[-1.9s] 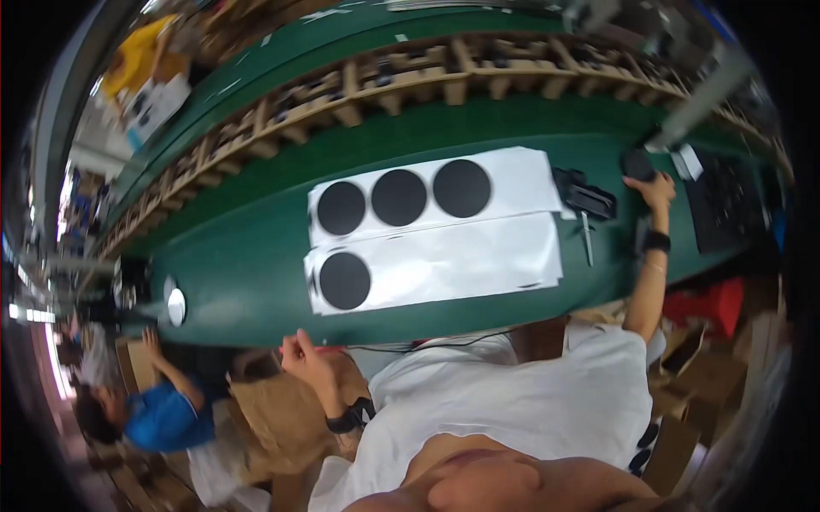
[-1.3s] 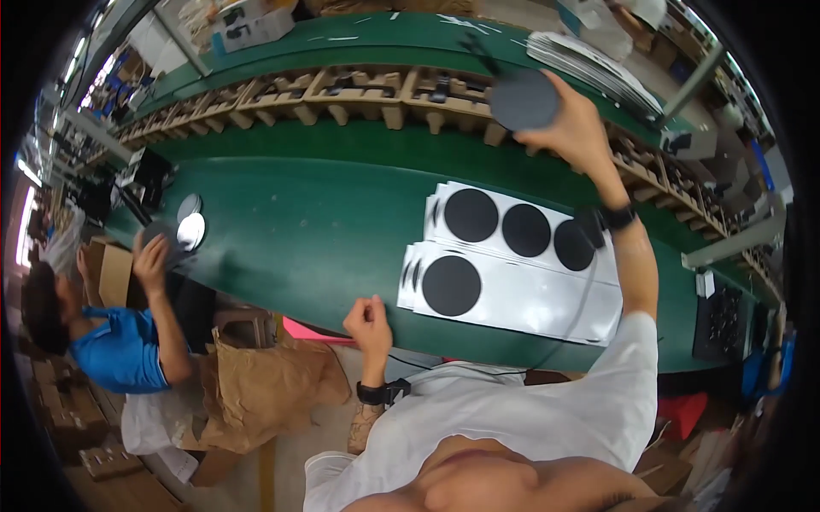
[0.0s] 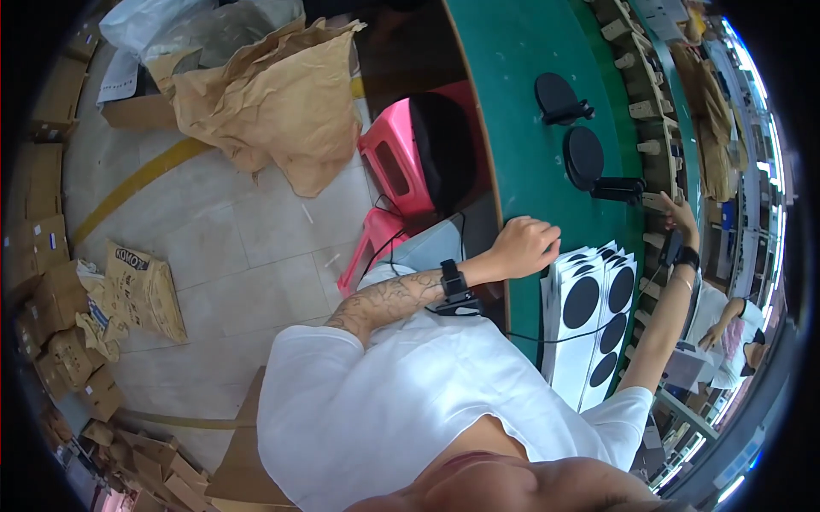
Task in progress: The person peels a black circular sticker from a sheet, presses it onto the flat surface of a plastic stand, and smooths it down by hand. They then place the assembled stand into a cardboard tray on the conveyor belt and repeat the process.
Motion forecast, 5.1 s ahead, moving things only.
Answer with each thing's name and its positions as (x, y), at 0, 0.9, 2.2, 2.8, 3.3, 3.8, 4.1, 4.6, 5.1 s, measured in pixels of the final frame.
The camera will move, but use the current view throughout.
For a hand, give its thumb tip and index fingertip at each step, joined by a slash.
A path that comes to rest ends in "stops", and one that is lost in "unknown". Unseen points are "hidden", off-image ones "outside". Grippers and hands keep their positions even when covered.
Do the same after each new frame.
black circular sticker: (580, 302) (580, 302) (580, 302) (580, 302) (580, 302) (580, 302) (580, 302) (580, 302) (588, 249)
left hand: (553, 244)/(544, 244) (408, 159)/(389, 158) (415, 158)/(389, 139) (427, 155)/(419, 130) (421, 145)/(417, 128) (412, 154)/(413, 146) (401, 134)/(398, 128) (556, 173)/(564, 162) (617, 266)/(620, 226)
right hand: (657, 195)/(664, 205) (587, 318)/(589, 308) (585, 314)/(583, 308) (586, 308)/(584, 304) (586, 308)/(584, 303) (614, 334)/(615, 328) (604, 345)/(607, 340) (606, 264)/(620, 250) (615, 269)/(625, 261)

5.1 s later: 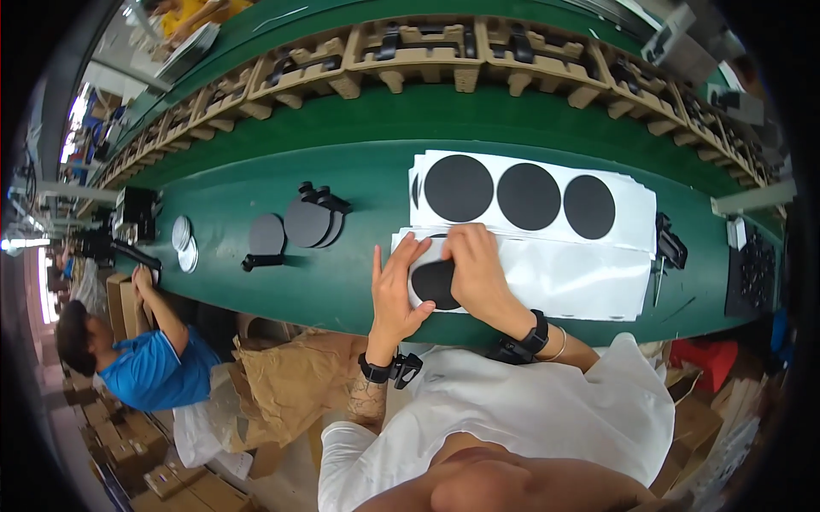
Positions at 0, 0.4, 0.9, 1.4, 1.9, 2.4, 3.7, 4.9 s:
black round plastic stand with arm: (266, 238) (266, 238) (257, 281) (344, 274) (382, 264) (378, 267) (324, 259) hidden
black circular sticker: (437, 282) (507, 271) (436, 288) (409, 260) (406, 255) (397, 261) (333, 255) hidden
left hand: (442, 297)/(415, 240) (343, 307)/(308, 272) (264, 294)/(260, 280) (284, 297)/(316, 270) (295, 290)/(328, 260) (292, 299)/(321, 272) (297, 288)/(311, 263) (179, 414)/(163, 377)
right hand: (465, 260)/(454, 253) (528, 251)/(532, 256) (461, 297)/(481, 293) (429, 278)/(450, 275) (429, 271)/(448, 269) (427, 274)/(443, 271) (373, 255)/(374, 233) (295, 32)/(304, 25)

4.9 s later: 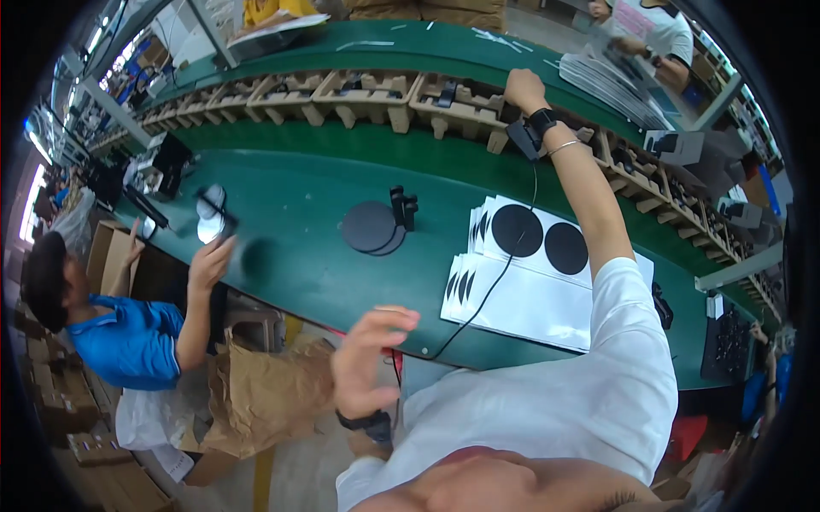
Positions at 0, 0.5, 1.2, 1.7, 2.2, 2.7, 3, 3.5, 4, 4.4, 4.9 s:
black round plastic stand with arm: (369, 225) (369, 225) (369, 225) (369, 225) (369, 225) (369, 225) (369, 225) (369, 225) (369, 225) (369, 225) (398, 230)
black circular sticker: (620, 267) (620, 267) (620, 267) (620, 267) (620, 267) (620, 267) (620, 267) (620, 267) (620, 267) (635, 283) (660, 278)
white sticker backing sheet: (538, 307) (538, 307) (676, 390) hidden hidden hidden hidden hidden hidden hidden hidden
left hand: (404, 401)/(407, 344) (449, 466)/(459, 464) (638, 299)/(631, 290) (639, 307)/(641, 293) unknown
right hand: (511, 85)/(516, 83) (522, 176)/(534, 140) (695, 371)/(704, 376) (653, 381)/(654, 382) (694, 339)/(700, 341) (680, 334)/(686, 337) (682, 331)/(684, 332) (658, 267)/(655, 256) (660, 271)/(657, 262) (664, 269)/(668, 267) (690, 265)/(689, 265)

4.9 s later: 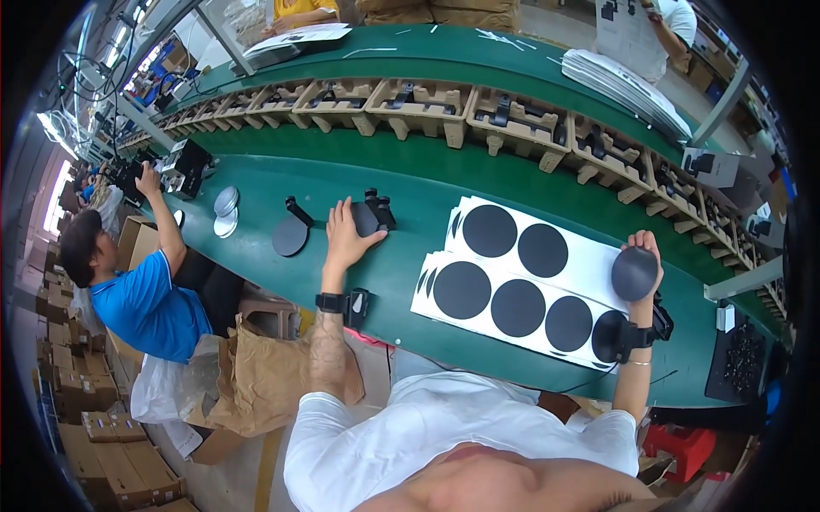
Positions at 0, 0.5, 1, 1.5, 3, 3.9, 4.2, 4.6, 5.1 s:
black round plastic stand with arm: (363, 219) (395, 247) (467, 269) (456, 265) (404, 217) hidden hidden hidden hidden
black round plastic stand with arm: (367, 232) (367, 232) (367, 232) (367, 232) (367, 232) (335, 201) (336, 241) (416, 264) (414, 262)
black circular sticker: (634, 274) (505, 296) (473, 271) (458, 266) (414, 217) hidden hidden hidden hidden
black circular sticker: (569, 324) (569, 324) (569, 324) (569, 324) (569, 324) (569, 324) (569, 324) (569, 324) (507, 310)
left hand: (374, 226)/(349, 201) (353, 235)/(399, 194) (408, 229)/(471, 202) (408, 238)/(462, 194) (384, 247)/(402, 195) (347, 213)/(327, 188) (315, 230)/(338, 201) (422, 265)/(434, 223) (424, 263)/(435, 224)
right hand: (648, 250)/(648, 249) (538, 290)/(556, 288) (510, 271)/(522, 275) (491, 266)/(503, 268) (415, 221)/(404, 203) (457, 130)/(474, 113) (518, 284)/(507, 267) (537, 293)/(533, 278) (544, 286)/(544, 281)

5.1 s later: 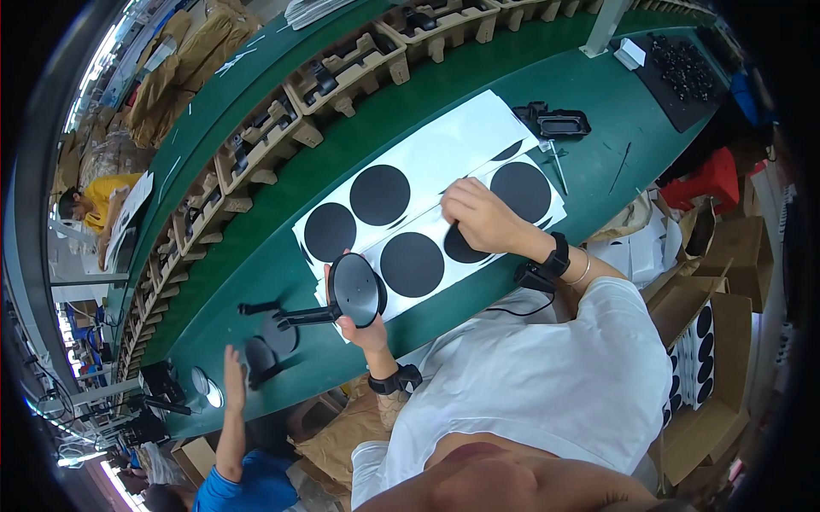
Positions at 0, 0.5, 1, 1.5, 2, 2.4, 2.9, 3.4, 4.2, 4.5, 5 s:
black round plastic stand with arm: (355, 291) (315, 336) (288, 383) (295, 386) (277, 407) (278, 407) (275, 408) (272, 411) (287, 365) (288, 352) (190, 232)
black circular sticker: (465, 242) (413, 277) (343, 318) (350, 319) (337, 332) (338, 335) (334, 337) (327, 340) (314, 324) (316, 311) (211, 198)
left hand: (342, 315)/(326, 265) (279, 348)/(296, 271) (258, 381)/(264, 293) (261, 386)/(270, 295) (273, 402)/(260, 303) (302, 396)/(257, 312) (300, 399)/(256, 319) (303, 406)/(248, 333) (265, 364)/(266, 293) (280, 347)/(280, 289) (291, 329)/(248, 321)
right hand: (463, 216)/(457, 214) (455, 271)/(471, 256) (358, 324)/(371, 311) (367, 328)/(377, 313) (363, 331)/(374, 318) (361, 334)/(374, 322) (356, 338)/(370, 326) (347, 338)/(356, 324) (332, 343)/(320, 322) (349, 344)/(328, 343) (226, 199)/(219, 188)

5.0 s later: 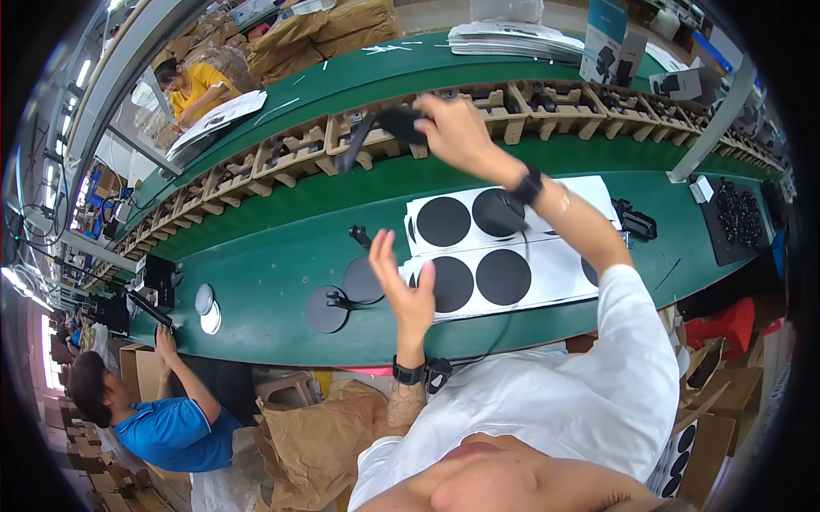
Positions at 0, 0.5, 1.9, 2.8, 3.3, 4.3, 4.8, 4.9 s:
black round plastic stand with arm: (364, 279) (375, 269) (469, 258) (493, 258) (492, 259) (460, 264) (483, 250) (475, 251)
black circular sticker: (593, 266) (593, 266) (657, 234) (508, 251) (507, 253) (471, 262) (465, 271) (453, 274)
left hand: (424, 257)/(381, 233) (392, 277)/(361, 248) (446, 248)/(465, 221) (440, 250)/(487, 206) (443, 256)/(482, 207) (440, 275)/(447, 215) (480, 277)/(461, 249) (474, 282)/(458, 258)
right hand: (427, 128)/(425, 118) (413, 129)/(422, 118) (664, 239)/(661, 234) (532, 251)/(539, 249) (530, 254)/(537, 250) (501, 273)/(511, 249) (519, 253)/(520, 232) (509, 252)/(508, 228)

